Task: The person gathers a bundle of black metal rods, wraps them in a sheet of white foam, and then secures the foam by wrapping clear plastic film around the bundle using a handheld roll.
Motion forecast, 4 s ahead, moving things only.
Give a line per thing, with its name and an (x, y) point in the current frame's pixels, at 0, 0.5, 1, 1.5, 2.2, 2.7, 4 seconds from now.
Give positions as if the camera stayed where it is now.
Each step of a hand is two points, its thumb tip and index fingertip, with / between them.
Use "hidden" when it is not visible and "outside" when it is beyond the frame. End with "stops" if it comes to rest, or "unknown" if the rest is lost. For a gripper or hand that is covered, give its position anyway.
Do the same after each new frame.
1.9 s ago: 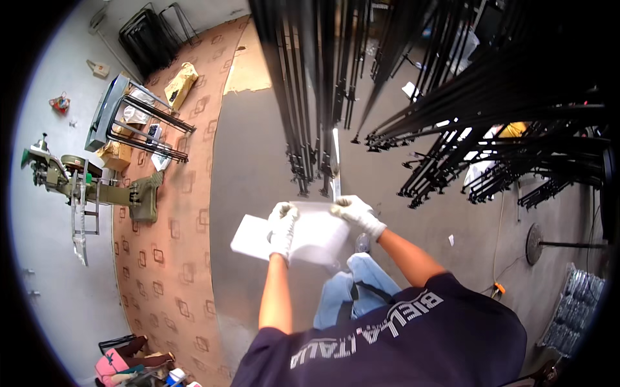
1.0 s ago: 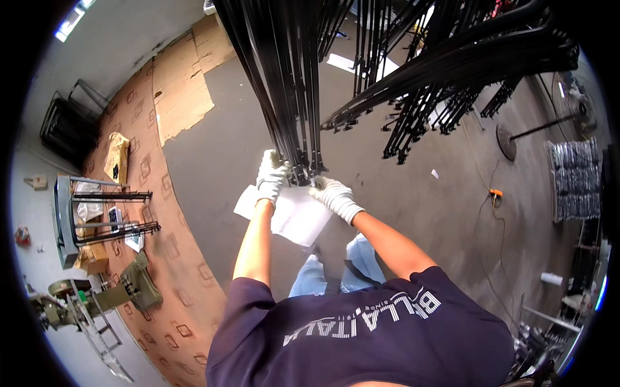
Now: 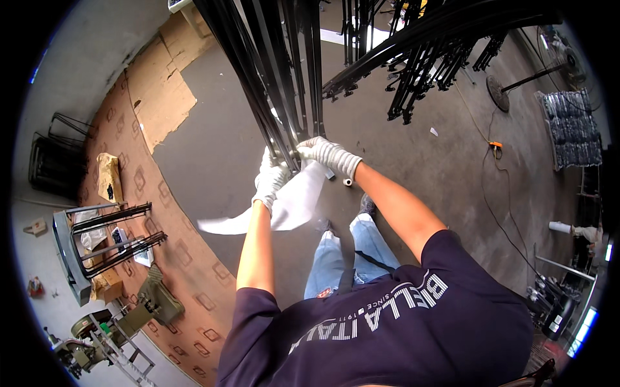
white foam sheet: (293, 205) (308, 227) (306, 229) (305, 218) (307, 205) (291, 204) (296, 187)
bundle of black metal rods: (247, 73) (240, 83) (240, 83) (240, 83) (306, 94) (311, 102) (268, 116)
left hand: (292, 158)/(286, 149) (272, 165)/(255, 149) (292, 205)/(288, 203) (282, 185)/(283, 189) (293, 163)/(287, 151) (303, 158)/(299, 152) (286, 162)/(281, 163)
right hand: (297, 153)/(293, 154) (338, 204)/(333, 199) (331, 211)/(327, 202) (335, 211)/(328, 204) (321, 175)/(319, 169) (306, 193)/(296, 188) (312, 152)/(303, 145)

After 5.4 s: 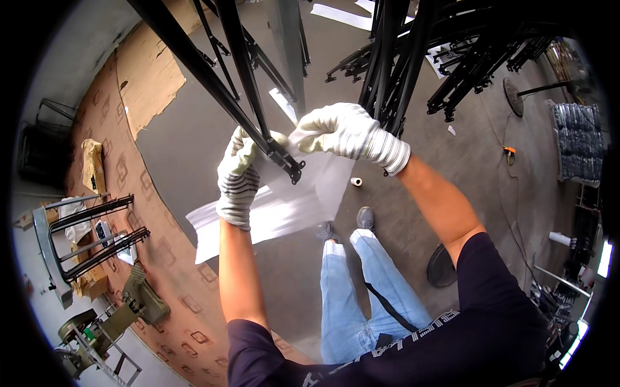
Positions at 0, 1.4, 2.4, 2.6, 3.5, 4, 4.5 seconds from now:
white foam sheet: (293, 201) (292, 180) (252, 149) (218, 259) (270, 374) outside (164, 377)
bundle of black metal rods: (208, 77) (148, 106) (206, 16) (197, 16) (123, 182) hidden hidden
left hand: (250, 142)/(265, 134) (229, 179)/(221, 175) (295, 146)/(280, 138) (302, 166)/(283, 161) (298, 259)/(314, 258) (264, 252)/(258, 242) (252, 210)/(243, 202)
right hand: (304, 147)/(303, 135) (301, 148)/(286, 132) (294, 137)/(298, 127) (304, 158)/(319, 160) (308, 227)/(265, 200) (201, 215)/(139, 119) (138, 108)/(167, 110)

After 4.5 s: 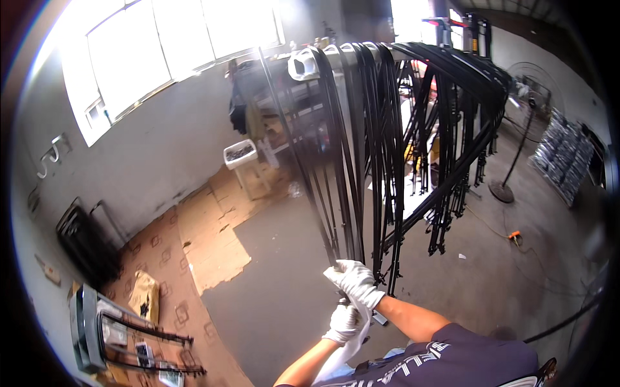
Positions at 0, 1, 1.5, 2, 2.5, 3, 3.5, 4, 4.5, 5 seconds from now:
white foam sheet: (349, 348) (311, 312) (326, 312) (347, 312) (345, 297) (180, 344) stops
bundle of black metal rods: (305, 164) (300, 164) (335, 153) (346, 147) (359, 158) (384, 234) stops
left hand: (360, 312)/(357, 308) (261, 86)/(270, 83) (299, 57)/(299, 52) (311, 55)/(310, 49) (321, 78)/(320, 68) (322, 247)/(326, 239) (334, 365)/(334, 364) outside outside (184, 372)/(187, 373)
right hand: (330, 269)/(334, 272) (363, 304)/(368, 309) (366, 286)/(372, 288) (377, 273)/(383, 273) (385, 267)/(386, 261) (403, 263)/(401, 261) (358, 343)/(358, 347) outside (189, 343)/(191, 346) (189, 338)/(193, 340)

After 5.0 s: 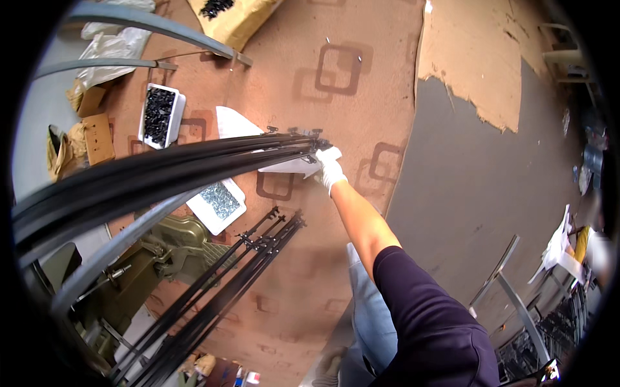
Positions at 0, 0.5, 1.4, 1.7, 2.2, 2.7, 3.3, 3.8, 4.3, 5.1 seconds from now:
white foam sheet: (279, 163) (329, 272) outside outside outside (489, 385) (491, 386) (496, 381) stops
left hand: (338, 356)/(340, 349) (333, 381)/(335, 366) outside outside outside (503, 373)/(503, 374) (507, 381)/(513, 371) (505, 380)/(506, 376) (511, 375)/(511, 370) (517, 374)/(519, 369)
right hand: (320, 149)/(319, 151) (356, 308)/(358, 302) outside outside outside (499, 374)/(501, 370) (498, 374)/(496, 372) (503, 371)/(502, 369) (506, 369)/(507, 367) (505, 365)/(509, 363)

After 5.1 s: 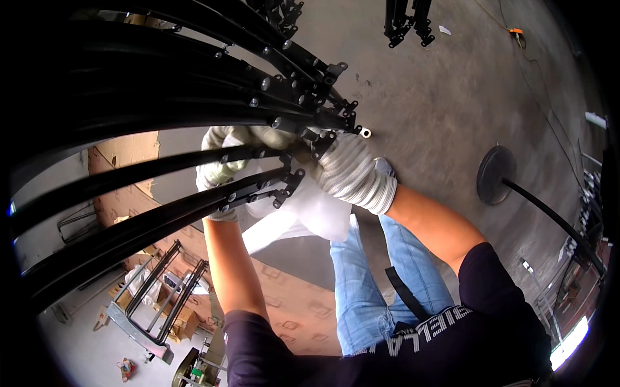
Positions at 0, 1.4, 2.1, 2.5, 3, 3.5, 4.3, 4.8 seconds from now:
white foam sheet: (308, 213) (281, 252) (301, 263) (316, 244) (325, 246) (348, 230) (341, 221) (323, 229)
bundle of black metal rods: (131, 227) (109, 257) (108, 284) (114, 266) (84, 280) (76, 296) (94, 292) (102, 292)
left hand: (255, 150)/(249, 140) (169, 248)/(176, 251) (226, 206)/(221, 203) (219, 216)/(216, 201) (221, 237)/(227, 181) (224, 227)/(239, 199) (241, 234)/(252, 212) (241, 230)/(235, 203)
right hand: (314, 153)/(312, 139) (207, 214)/(206, 193) (305, 241)/(307, 223) (303, 202)/(307, 190) (294, 178)/(301, 175) (302, 159)/(299, 140) (315, 167)/(322, 157) (275, 169)/(275, 164)

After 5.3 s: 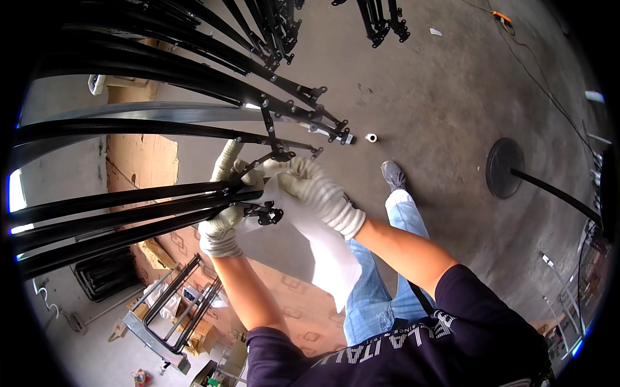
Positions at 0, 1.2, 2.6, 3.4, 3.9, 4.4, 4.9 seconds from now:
white foam sheet: (320, 237) (332, 187) (331, 183) (342, 195) (346, 184) (334, 192) (341, 210)
bundle of black metal rods: (121, 221) (106, 179) (116, 178) (123, 190) (115, 189) (123, 162) (126, 172)
left hand: (238, 211)/(233, 145) (249, 183)/(242, 92) (251, 169)/(249, 115) (252, 189)/(259, 132) (254, 174)/(264, 147) (268, 143)/(270, 129) (257, 161)/(260, 149)
right hand: (278, 176)/(278, 172) (312, 122)/(318, 98) (304, 117)/(309, 119) (306, 170)/(303, 175) (298, 141)/(301, 137) (274, 146)/(263, 124) (281, 170)/(285, 161)

